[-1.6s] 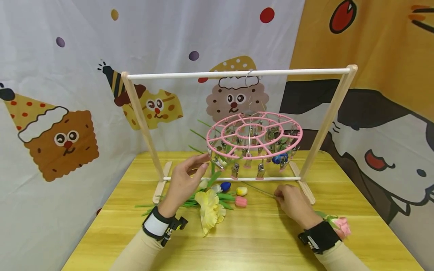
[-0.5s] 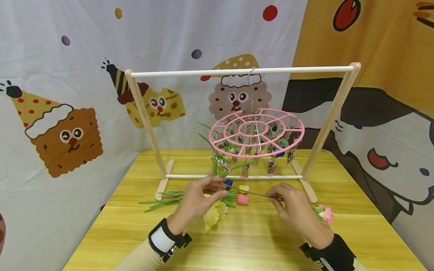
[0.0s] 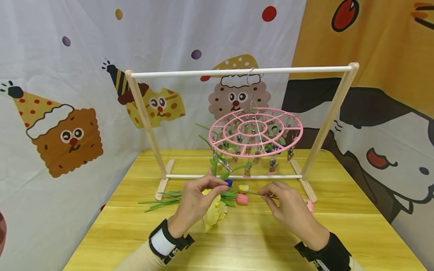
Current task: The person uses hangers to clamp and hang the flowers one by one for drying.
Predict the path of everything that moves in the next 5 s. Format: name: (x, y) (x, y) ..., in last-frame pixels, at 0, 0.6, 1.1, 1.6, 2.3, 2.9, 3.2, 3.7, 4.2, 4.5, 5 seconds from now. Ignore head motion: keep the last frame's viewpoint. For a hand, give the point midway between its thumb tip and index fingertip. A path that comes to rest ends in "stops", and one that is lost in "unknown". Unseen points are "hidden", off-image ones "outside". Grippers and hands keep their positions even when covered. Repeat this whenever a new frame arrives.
pink rose with stem: (305, 203) (305, 202) (304, 197) (263, 181) (260, 181) (248, 174) (247, 174) (250, 175) (248, 181) (248, 176) (249, 166)
left hand: (230, 188) (237, 187) (245, 186) (257, 181) (252, 164) (244, 166) (238, 163) (236, 162) stops
right hand: (263, 198) (251, 192) (255, 188) (264, 177) (274, 171) (271, 174) (272, 175) (268, 185) (256, 194) (260, 187) (267, 171)

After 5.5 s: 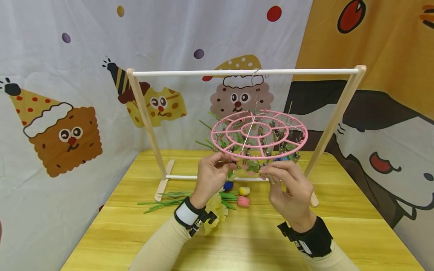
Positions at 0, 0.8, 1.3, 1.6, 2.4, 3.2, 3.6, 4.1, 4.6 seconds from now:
pink rose with stem: (253, 167) (247, 175) (247, 172) (247, 172) (248, 169) (246, 173) (244, 175) (240, 173) (227, 166)
right hand: (270, 172) (270, 169) (271, 169) (270, 171) (269, 171) (267, 176) (264, 179) (265, 183) (260, 189)

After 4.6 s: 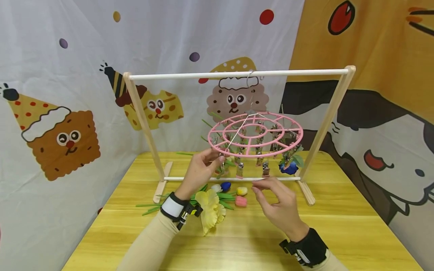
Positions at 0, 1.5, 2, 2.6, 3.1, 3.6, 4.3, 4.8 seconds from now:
pink rose with stem: (224, 166) (215, 163) (215, 163) (215, 163) (215, 163) (215, 163) hidden hidden
large yellow flower with stem: (210, 207) (210, 207) (210, 207) (215, 203) (221, 202) (225, 199) (237, 199) (237, 200)
left hand: (228, 156) (194, 176) (192, 206) (192, 205) (202, 198) (218, 198) (221, 186) (220, 176)
right hand: (256, 188) (240, 196) (234, 198) (228, 201) (223, 199) (224, 201) (240, 203) (246, 198)

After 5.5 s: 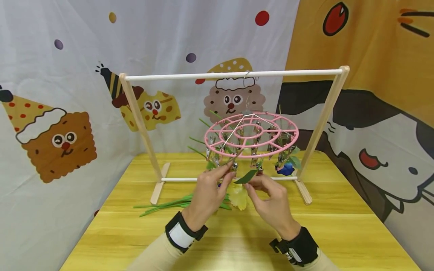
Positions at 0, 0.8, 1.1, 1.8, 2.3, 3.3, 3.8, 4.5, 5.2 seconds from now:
large yellow flower with stem: (238, 192) (233, 189) (232, 189) (233, 189) (233, 189) (225, 184) (219, 178) (209, 171) (200, 166)
left hand: (237, 169) (237, 166) (235, 166) (234, 168) (236, 169) (231, 165) (223, 160) (212, 153) (206, 145)
right hand: (248, 187) (241, 184) (240, 183) (240, 183) (238, 185) (239, 186) (239, 190) (234, 196) (218, 201)

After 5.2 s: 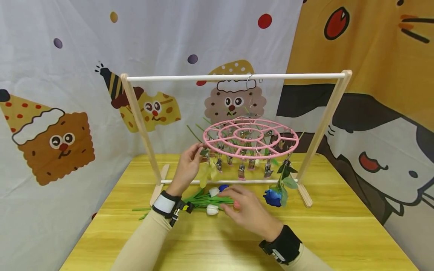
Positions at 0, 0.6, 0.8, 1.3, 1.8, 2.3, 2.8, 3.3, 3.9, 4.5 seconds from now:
yellow tulip with stem: (239, 194) (239, 194) (239, 194) (239, 194) (237, 189) (239, 190) (207, 183) (214, 179) (225, 177) (232, 186)
left hand: (208, 147) (204, 147) (203, 152) (202, 167) (200, 181) (197, 185) (195, 181) (203, 172) (222, 171) (226, 171)
right hand: (220, 203) (206, 206) (203, 206) (202, 208) (203, 206) (208, 198) (214, 191) (217, 187) (225, 180) (235, 177)

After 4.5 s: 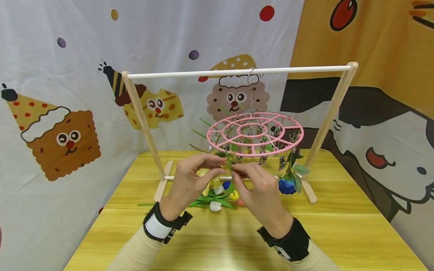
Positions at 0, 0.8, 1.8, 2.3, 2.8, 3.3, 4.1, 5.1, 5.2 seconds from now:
yellow tulip with stem: (231, 183) (236, 179) (237, 179) (233, 178) (233, 174) (234, 172) (237, 172) (234, 161) (234, 161)
left hand: (226, 168) (238, 172) (241, 166) (234, 165) (231, 164) (232, 164) (234, 166) (226, 158) (226, 157)
right hand: (235, 174) (250, 168) (255, 169) (253, 170) (252, 171) (251, 172) (248, 173) (244, 184) (244, 187)

